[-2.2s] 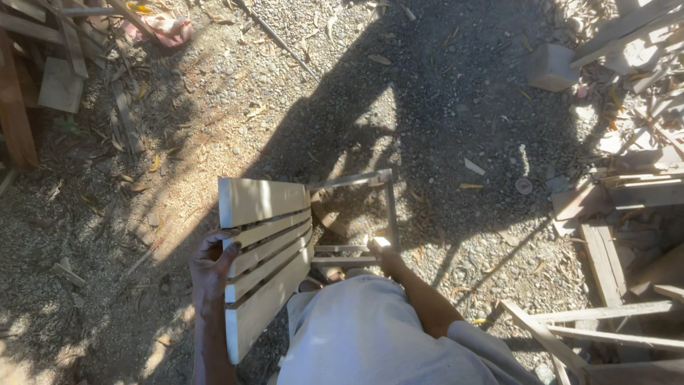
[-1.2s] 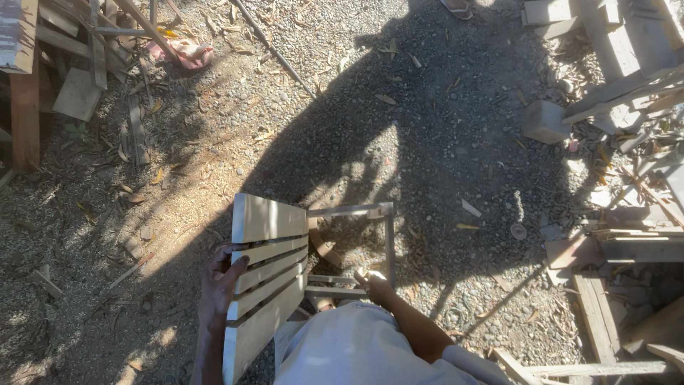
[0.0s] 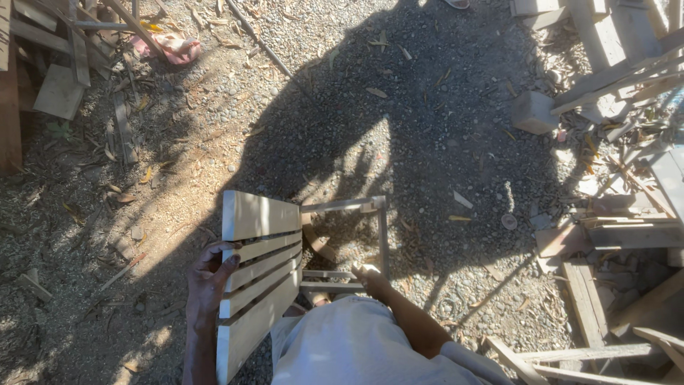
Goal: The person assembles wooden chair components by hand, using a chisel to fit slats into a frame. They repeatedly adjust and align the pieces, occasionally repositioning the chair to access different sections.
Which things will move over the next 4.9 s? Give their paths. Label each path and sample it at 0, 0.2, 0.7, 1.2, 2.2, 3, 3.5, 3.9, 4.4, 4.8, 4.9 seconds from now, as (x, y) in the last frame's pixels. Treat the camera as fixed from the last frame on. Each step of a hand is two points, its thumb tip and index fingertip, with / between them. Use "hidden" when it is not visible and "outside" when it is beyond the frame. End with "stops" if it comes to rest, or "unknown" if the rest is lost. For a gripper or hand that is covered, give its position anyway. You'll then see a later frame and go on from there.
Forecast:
slatted wooden chair: (280, 261) (279, 263) (282, 264) (284, 261) (296, 250) (290, 264) (288, 258) (289, 253) (288, 261) stops
thin brown chisel: hidden hidden hidden hidden hidden (310, 248) (300, 248) (292, 238) (298, 253) stops
left hand: (237, 259)/(234, 247) (236, 258)/(236, 246) (239, 262)/(242, 251) (240, 261)/(237, 249) (272, 260)/(259, 244) (284, 276)/(268, 260) stops
right hand: (358, 276)/(346, 262) (356, 276)/(349, 265) (352, 275)/(357, 277) (356, 266)/(359, 262) (369, 257)/(371, 256) (326, 252)/(329, 248) (312, 255)/(320, 249) (299, 244)/(293, 238) (305, 246)/(307, 243) (296, 253)/(303, 248) (296, 254)/(303, 247)

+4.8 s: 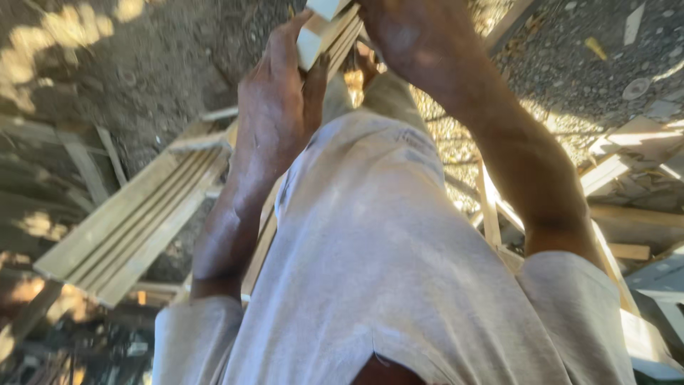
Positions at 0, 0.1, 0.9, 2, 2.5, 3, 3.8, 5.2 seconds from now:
slatted wooden chair: (333, 34) (335, 45) (298, 31) (313, 29) (315, 39) (329, 53) (305, 44) (312, 46)
thin brown chisel: (359, 19) (360, 18) (367, 3) hidden hidden hidden (399, 23) hidden
left hand: (323, 71)/(302, 27) (323, 64)/(301, 16) (307, 56)/(283, 18) (311, 51)/(280, 8) (311, 51)/(288, 17) (317, 45)/(296, 30) (312, 76)/(281, 21) (310, 72)/(287, 45)
right hand: (355, 30)/(372, 26) (355, 33)/(373, 23) (386, 30)/(395, 23) (355, 3)/outside (365, 11)/outside (356, 9)/outside (410, 42)/(419, 48) (338, 63)/(349, 34)

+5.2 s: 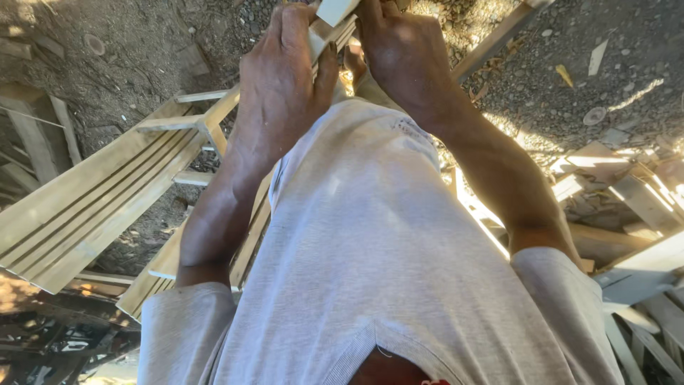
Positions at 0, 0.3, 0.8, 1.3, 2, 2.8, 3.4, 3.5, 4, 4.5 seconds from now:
slatted wooden chair: (333, 29) (334, 23) (329, 19) (337, 28) (335, 21) (339, 14) (354, 25) (352, 25) (330, 64) (327, 51)
thin brown chisel: hidden hidden hidden (366, 20) (368, 20) (370, 20) (383, 36) (376, 24) (388, 41) (385, 50)
left hand: (327, 55)/(310, 24) (325, 49)/(308, 14) (331, 50)/(312, 17) (333, 51)/(315, 14) (332, 44)/(313, 9) (341, 42)/outside (353, 33)/outside (355, 52)/(336, 9) (335, 25)/outside outside/(345, 6)
right hand: (354, 51)/(370, 23) (358, 36)/(371, 19) (358, 35)/(372, 5) (358, 31)/(375, 17) (368, 38)/(381, 22) (402, 65)/(411, 67) (399, 57)/(406, 50) (399, 68)/(404, 44) (403, 58)/(415, 49) (403, 76)/(412, 72)

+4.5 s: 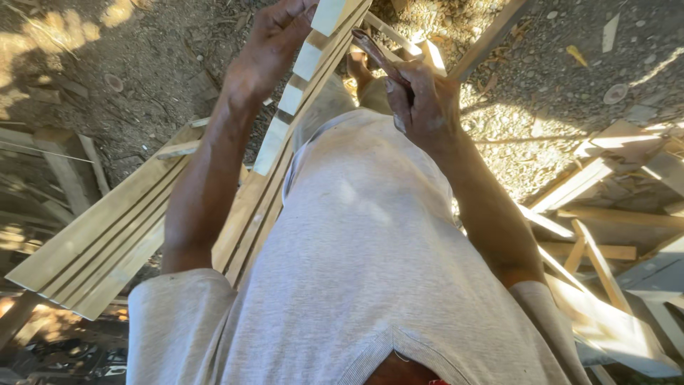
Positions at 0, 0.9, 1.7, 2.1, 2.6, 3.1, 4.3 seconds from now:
slatted wooden chair: (318, 59) (317, 48) (319, 41) (324, 36) (322, 33) (328, 27) (334, 33)
thin brown chisel: (374, 53) (359, 25) hidden hidden hidden hidden (361, 36)
left hand: (316, 9)/(334, 16) (287, 28)/(311, 9) (320, 57)/(296, 1) (323, 55)/outside (330, 41)/outside (340, 47)/(318, 3) (327, 58)/outside
right hand: (393, 77)/(402, 73) (370, 49)/(387, 44) (349, 40)/(357, 34) (363, 38)/(376, 37) (363, 21)/(373, 29) (367, 17)/(379, 24) (368, 45)/(388, 44)

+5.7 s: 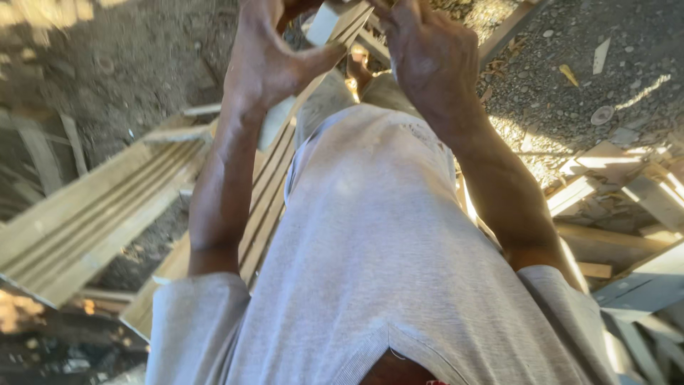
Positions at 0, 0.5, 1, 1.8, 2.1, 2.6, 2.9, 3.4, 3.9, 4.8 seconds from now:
slatted wooden chair: (337, 27) (333, 36) (329, 46) (328, 38) (330, 41) (332, 33) (333, 24) (334, 12) (338, 10) (330, 15)
thin brown chisel: (381, 11) (376, 34) (373, 55) (346, 37) (345, 46) (347, 41) (349, 37) (352, 31) (355, 29) (361, 26)
right hand: (381, 2)/outside (384, 7)/(390, 3) (392, 69)/(400, 70) (345, 47)/(361, 38) (354, 52)/(367, 42) (354, 47)/(370, 44) (360, 50)/(373, 51) (350, 49)/(368, 54) (345, 43)/(366, 45) (374, 40)/(385, 48)

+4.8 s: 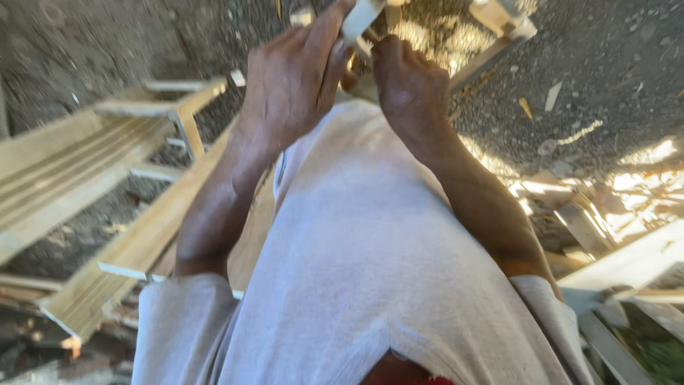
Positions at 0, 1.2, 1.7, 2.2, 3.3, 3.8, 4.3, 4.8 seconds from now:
slatted wooden chair: (363, 27) (351, 59) (351, 68) (350, 76) (345, 68) (351, 45) (346, 40) (349, 36)
thin brown chisel: (372, 37) hidden (379, 43) hidden hidden (396, 45) (369, 56) (353, 46)
left hand: (345, 44)/(343, 12) (338, 44)/(332, 42) unknown
right hand: (383, 54)/(392, 63) (373, 54)/(383, 45) (370, 43)/(382, 39) (370, 45)/(382, 43) (365, 33)/(375, 28) (406, 71)/(413, 77) (383, 75)/(391, 76) (357, 64)/(369, 57)

